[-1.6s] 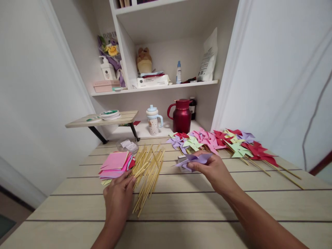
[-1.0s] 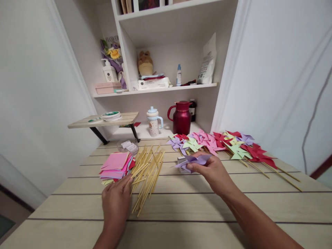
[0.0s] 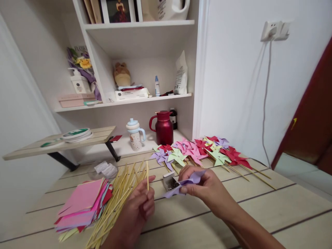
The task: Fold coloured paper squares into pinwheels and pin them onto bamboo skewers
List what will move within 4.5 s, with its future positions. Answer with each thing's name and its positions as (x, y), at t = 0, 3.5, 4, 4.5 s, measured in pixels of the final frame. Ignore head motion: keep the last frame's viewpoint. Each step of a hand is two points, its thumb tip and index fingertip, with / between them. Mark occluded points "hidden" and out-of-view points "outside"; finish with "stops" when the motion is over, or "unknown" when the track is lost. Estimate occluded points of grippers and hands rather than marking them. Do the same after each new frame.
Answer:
purple paper pinwheel: (187, 183) (184, 209) (184, 209) (178, 208)
right hand: (178, 190)/(182, 185) (179, 196)/(177, 204) (179, 199)/(178, 207) (175, 200)/(174, 206)

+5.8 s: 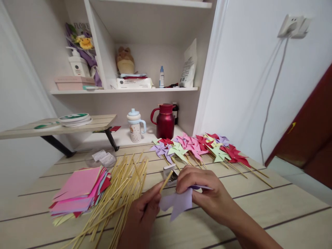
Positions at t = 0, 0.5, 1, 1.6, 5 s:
purple paper pinwheel: (183, 198) (187, 192) (189, 192) (188, 191) (184, 189)
bamboo skewer: (162, 188) (168, 190) (169, 192) (169, 193) (163, 191)
left hand: (162, 195)/(165, 184) (165, 203)/(169, 190) (166, 205)/(171, 191) (167, 202)/(172, 192) (149, 206)/(158, 189)
right hand: (180, 191)/(179, 196) (185, 184)/(182, 189) (185, 184)/(183, 189) (185, 184)/(182, 189) (190, 207)/(185, 175)

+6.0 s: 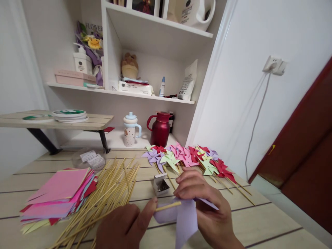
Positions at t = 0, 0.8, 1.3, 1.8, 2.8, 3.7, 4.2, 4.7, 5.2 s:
purple paper pinwheel: (186, 210) (186, 210) (171, 197) (168, 186) (135, 169) (139, 170) (140, 170) (134, 175) (133, 176)
bamboo skewer: (160, 208) (160, 210) (152, 196) (158, 211) (138, 203) (143, 201) (143, 200) (138, 200) (138, 203)
left hand: (144, 222)/(152, 203) (143, 225)/(152, 204) (140, 212)/(147, 195) (161, 206)/(162, 219) (140, 192)/(145, 196) unknown
right hand: (182, 199)/(181, 199) (182, 200)/(181, 206) (173, 202)/(173, 186) (193, 169)/(191, 158) (137, 223)/(141, 215) (139, 223)/(143, 222) (140, 219)/(143, 222) (137, 226)/(141, 228) (136, 226)/(142, 227)

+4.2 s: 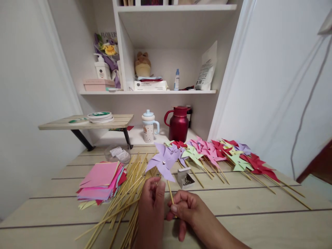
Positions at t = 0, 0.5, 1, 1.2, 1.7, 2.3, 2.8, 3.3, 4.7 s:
purple paper pinwheel: (163, 163) (159, 167) (158, 167) (158, 167) (160, 165) (162, 162) (156, 160) (159, 162) (162, 160)
left hand: (165, 180)/(161, 182) (172, 188)/(167, 195) (161, 183)/(162, 198) (158, 180)/(160, 189) (161, 178)/(155, 175) (175, 188)/(175, 197) (173, 186)/(171, 199) (174, 186)/(174, 198) (174, 186)/(175, 192)
right hand: (169, 207)/(172, 210) (167, 212)/(171, 215) (167, 212)/(171, 214) (167, 213)/(171, 214) (168, 210)/(171, 212) (168, 208)/(170, 210) (173, 197)/(170, 207) (169, 207)/(174, 208) (170, 208)/(173, 205)

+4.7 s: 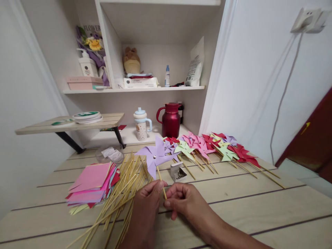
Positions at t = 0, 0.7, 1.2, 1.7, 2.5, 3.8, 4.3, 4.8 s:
purple paper pinwheel: (155, 157) (169, 143) (187, 127) (180, 134) (170, 140) (226, 138) (217, 138) (213, 141)
bamboo skewer: (161, 180) (171, 167) (185, 152) (181, 160) (175, 164) (229, 158) (223, 156) (219, 158)
right hand: (163, 203)/(167, 200) (170, 187)/(174, 185) (183, 171)/(186, 170) (178, 176)/(184, 175) (175, 180)/(179, 181) (229, 166)/(229, 169) (229, 164)/(229, 162) (228, 167)/(228, 165)

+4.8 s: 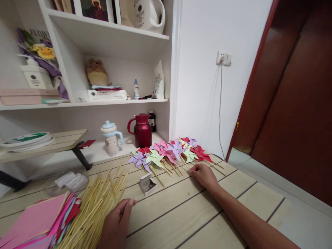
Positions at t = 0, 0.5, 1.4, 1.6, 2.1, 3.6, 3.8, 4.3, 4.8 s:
left hand: (133, 202)/(136, 204) (133, 203)/(136, 204) (133, 203)/(138, 205) (134, 204)/(137, 206) (134, 204)/(139, 207) (133, 204)/(139, 208) (132, 205)/(139, 210) (127, 213)/(134, 206) (39, 219)/(54, 200)
right hand: (191, 170)/(191, 167) (191, 171)/(192, 169) (191, 170)/(193, 169) (191, 169)/(193, 171) (190, 170)/(193, 174) (196, 164)/(196, 167) (196, 165)/(196, 164) (183, 186)/(180, 182) (187, 180)/(184, 175)

